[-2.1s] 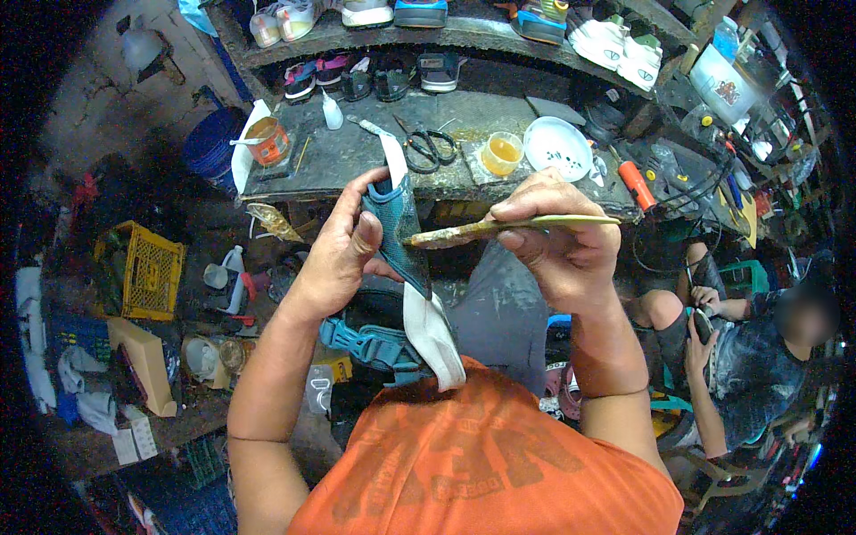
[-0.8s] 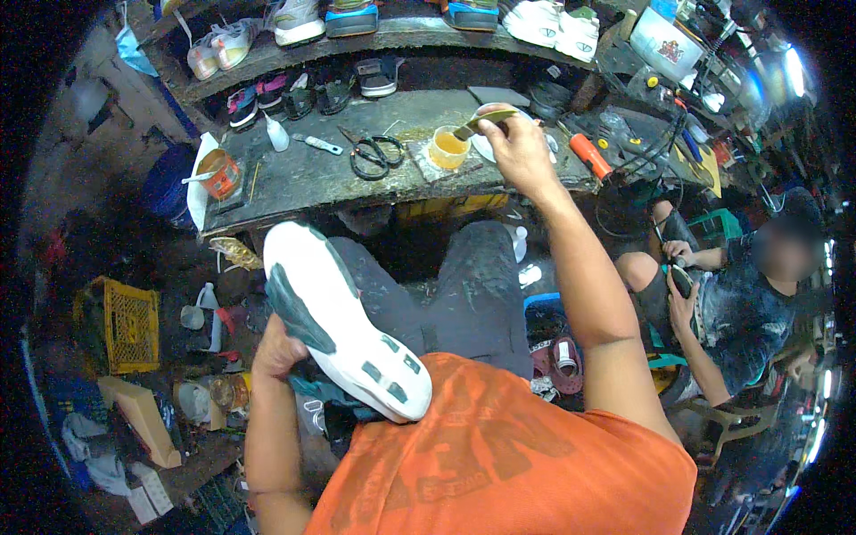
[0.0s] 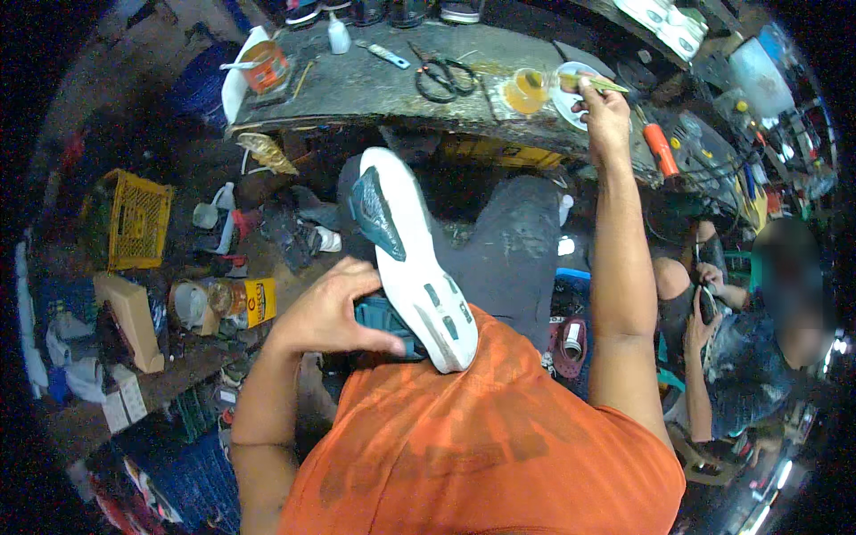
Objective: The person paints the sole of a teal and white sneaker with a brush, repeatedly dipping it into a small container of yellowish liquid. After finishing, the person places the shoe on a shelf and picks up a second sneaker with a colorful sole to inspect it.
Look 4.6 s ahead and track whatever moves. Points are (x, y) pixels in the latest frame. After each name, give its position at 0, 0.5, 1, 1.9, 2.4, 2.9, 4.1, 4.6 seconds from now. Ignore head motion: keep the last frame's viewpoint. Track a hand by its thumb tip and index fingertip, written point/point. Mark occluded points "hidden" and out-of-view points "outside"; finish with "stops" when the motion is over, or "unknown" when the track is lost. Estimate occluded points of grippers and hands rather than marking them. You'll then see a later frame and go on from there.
teal and white sandal: (412, 265) (370, 192) (418, 202) (425, 233) (416, 227) (414, 227) (411, 218) (404, 212)
green-handled glue brush: (578, 83) (576, 86) (555, 150) (567, 203) (564, 218) (562, 215) (559, 212) (586, 238)
left hand: (395, 347)/(400, 287) (368, 269)/(374, 213) (397, 297)/(422, 222) (402, 351)/(432, 263) (397, 346)/(428, 256) (399, 345)/(426, 261) (386, 335)/(411, 255) (381, 328)/(396, 247)
right hand: (579, 79)/(574, 75) (591, 83)/(581, 78) (587, 140)/(566, 119) (559, 213)/(561, 177) (550, 227)/(550, 189) (542, 241)/(535, 204) (574, 216)/(543, 188) (605, 242)/(586, 204)

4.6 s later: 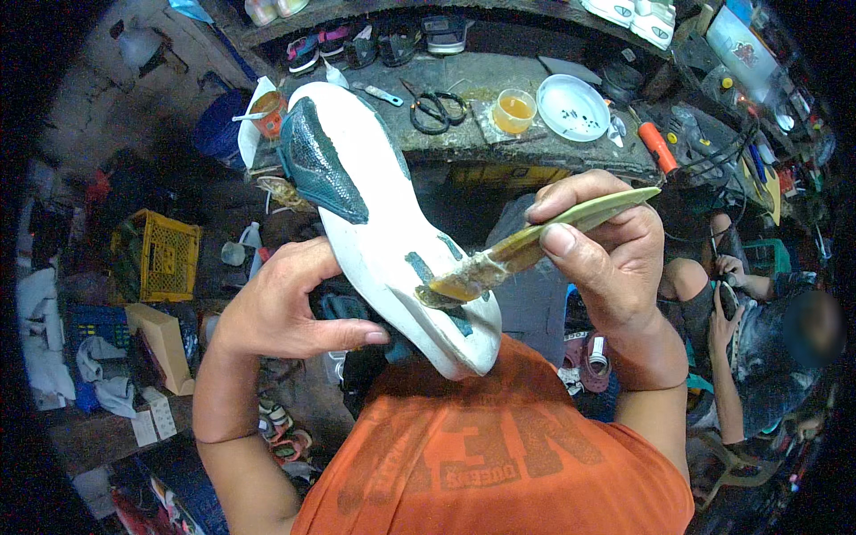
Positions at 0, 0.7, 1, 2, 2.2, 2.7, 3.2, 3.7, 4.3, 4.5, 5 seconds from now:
teal and white sandal: (388, 238) (388, 244) (393, 247) (393, 255) (396, 254) (404, 261) (411, 268) (418, 280) (417, 278) (418, 283) (419, 289)
green-handled glue brush: (535, 241) (553, 260) (569, 272) (511, 241) (513, 242) (515, 240) (522, 242) (529, 246) (542, 243) (550, 244) (568, 257)
left hand: (375, 340)/(383, 269) (370, 337)/(375, 259) (373, 331)/(374, 246) (387, 350)/(398, 282) (393, 345)/(404, 276) (392, 343)/(403, 276) (389, 332)/(396, 268) (385, 319)/(388, 262) (386, 311)/(388, 250) (384, 307)/(385, 255) (384, 296)/(390, 255)
right hand: (550, 241)/(533, 209) (573, 256)/(558, 225) (587, 277)/(574, 239) (513, 248)/(506, 220) (516, 241)/(504, 216) (529, 233)/(511, 213) (545, 225)/(522, 209) (558, 230)/(536, 212) (563, 234)/(544, 210) (572, 241)/(556, 215) (586, 271)/(585, 238)

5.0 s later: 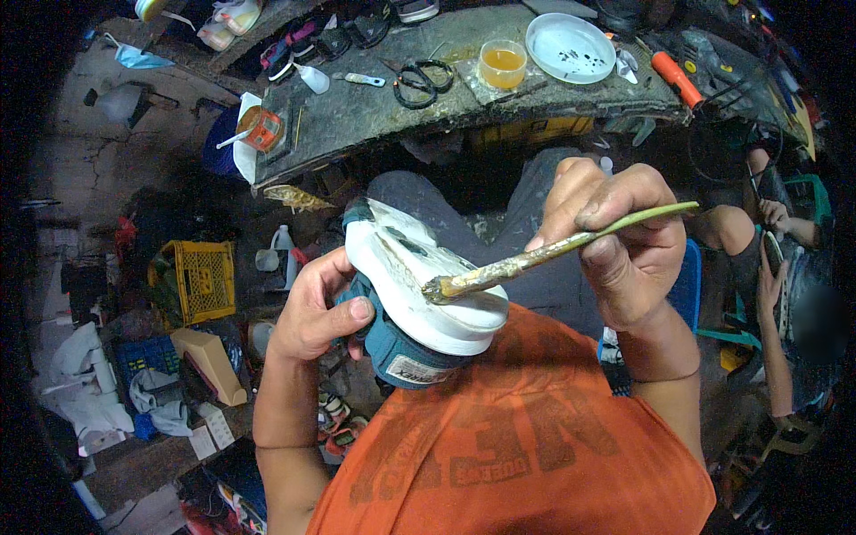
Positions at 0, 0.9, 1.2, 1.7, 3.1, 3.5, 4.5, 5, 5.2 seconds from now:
teal and white sandal: (415, 288) (296, 227) (285, 215) (305, 224) (374, 210) (388, 210) (371, 175) (362, 193) (337, 202)
green-handled glue brush: (556, 247) (611, 83) (541, 33) (535, 31) (516, 121) (531, 107) (572, 127) (610, 98) (597, 102)
left hand: (370, 305)/(385, 252) (234, 335)/(282, 239) (218, 305)/(249, 239) (275, 260)/(273, 225) (285, 239)/(323, 192) (301, 241)/(333, 194) (282, 233)/(306, 182) (295, 211)/(319, 184) (274, 211)/(301, 189)
right hand: (581, 266)/(579, 218) (614, 74)/(615, 61) (539, 39)/(540, 28) (526, 35)/(531, 32) (550, 110)/(534, 78) (551, 105)/(538, 73) (599, 121)/(585, 94) (627, 100)/(621, 79) (620, 104)/(612, 84)

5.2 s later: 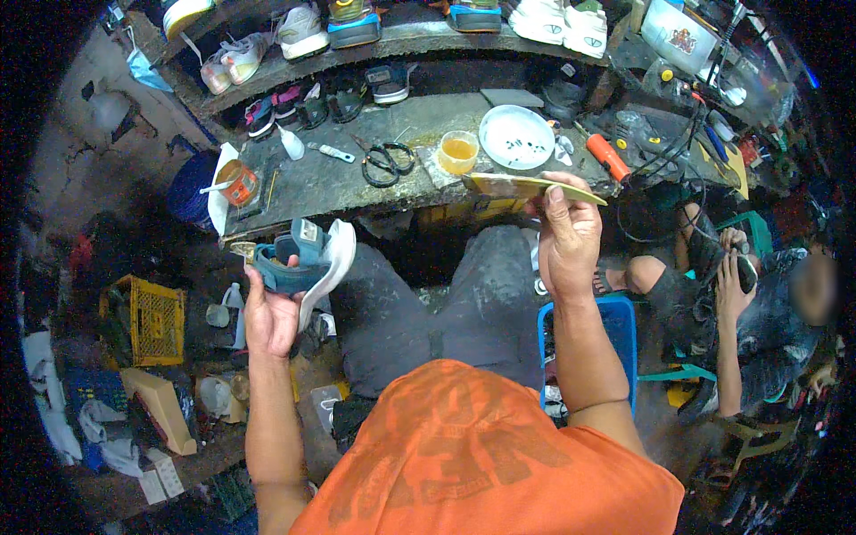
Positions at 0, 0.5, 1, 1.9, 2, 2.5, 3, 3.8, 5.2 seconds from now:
teal and white sandal: (305, 265) (355, 232) (380, 237) (358, 262) (361, 269) (368, 263) (366, 261) (367, 263) (364, 284)
green-handled glue brush: (532, 189) (479, 155) (416, 127) (546, 138) (545, 143) (482, 174) (498, 202) (507, 202) (521, 193)
left hand: (248, 265)/(272, 249) (340, 224)/(341, 201) (372, 243)/(379, 239) (325, 223)/(327, 215) (323, 230)/(326, 221) (334, 262)/(327, 210) (338, 278)/(321, 219) (359, 273)/(312, 267) (344, 294)/(296, 285)
right hand: (551, 189)/(546, 173) (460, 183)/(454, 144) (422, 180)/(399, 120) (554, 135)/(541, 114) (572, 140)/(553, 121) (529, 182)/(510, 155) (525, 215)/(519, 186) (522, 211)/(517, 189) (563, 183)/(530, 169)

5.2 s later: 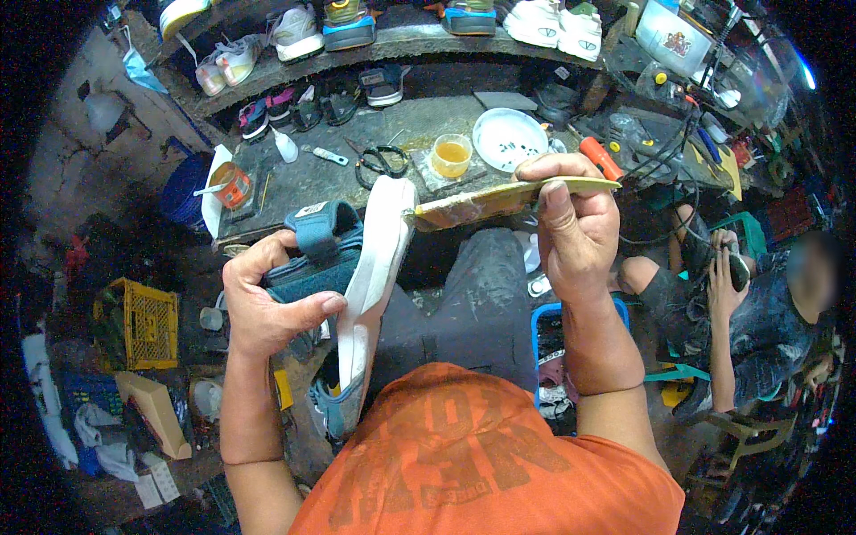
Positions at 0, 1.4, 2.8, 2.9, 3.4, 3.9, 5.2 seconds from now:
teal and white sandal: (358, 288) (363, 271) (350, 290) (358, 298) (331, 277) (355, 274) (365, 279)
green-handled glue brush: (515, 197) (484, 221) (451, 199) (437, 178) (467, 171) (441, 169) (436, 233)
left hand: (338, 298)/(290, 289) (329, 231)/(311, 235) (302, 239)/(340, 218) (307, 239)/(347, 219) (280, 225)/(342, 203) (336, 243)/(371, 221) (294, 250)/(363, 223)
right hand: (557, 187)/(525, 173) (498, 239)/(493, 214) (443, 208)/(437, 187) (442, 198)/(436, 178) (489, 178)/(474, 162) (481, 199)/(464, 164) (444, 230)/(436, 217)

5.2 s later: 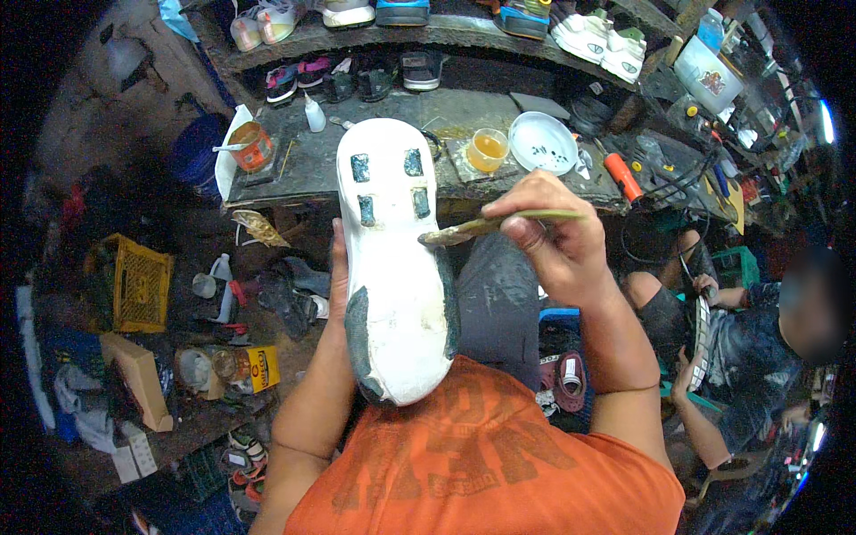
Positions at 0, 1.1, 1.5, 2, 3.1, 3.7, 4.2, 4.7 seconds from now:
teal and white sandal: (396, 261) (370, 258) (384, 256) (389, 255) (394, 252) (392, 251) (386, 252) (381, 248)
green-handled glue brush: (498, 223) (530, 143) (504, 192) (495, 219) (506, 204) (495, 218) (476, 234) (460, 246)
left hand: (325, 221)/(400, 203) (319, 222)/(354, 216) (345, 214)/(344, 205) (366, 216)/(336, 202) (372, 222)/(333, 205) (369, 218)/(330, 204) (367, 219)/(324, 206) (361, 216)/(317, 206)
right hand: (507, 221)/(499, 207) (522, 137)/(517, 139) (524, 186)/(512, 174) (491, 222)/(494, 201) (499, 210)/(501, 189) (489, 222)/(489, 203) (470, 242)/(467, 221) (451, 253)/(448, 233)

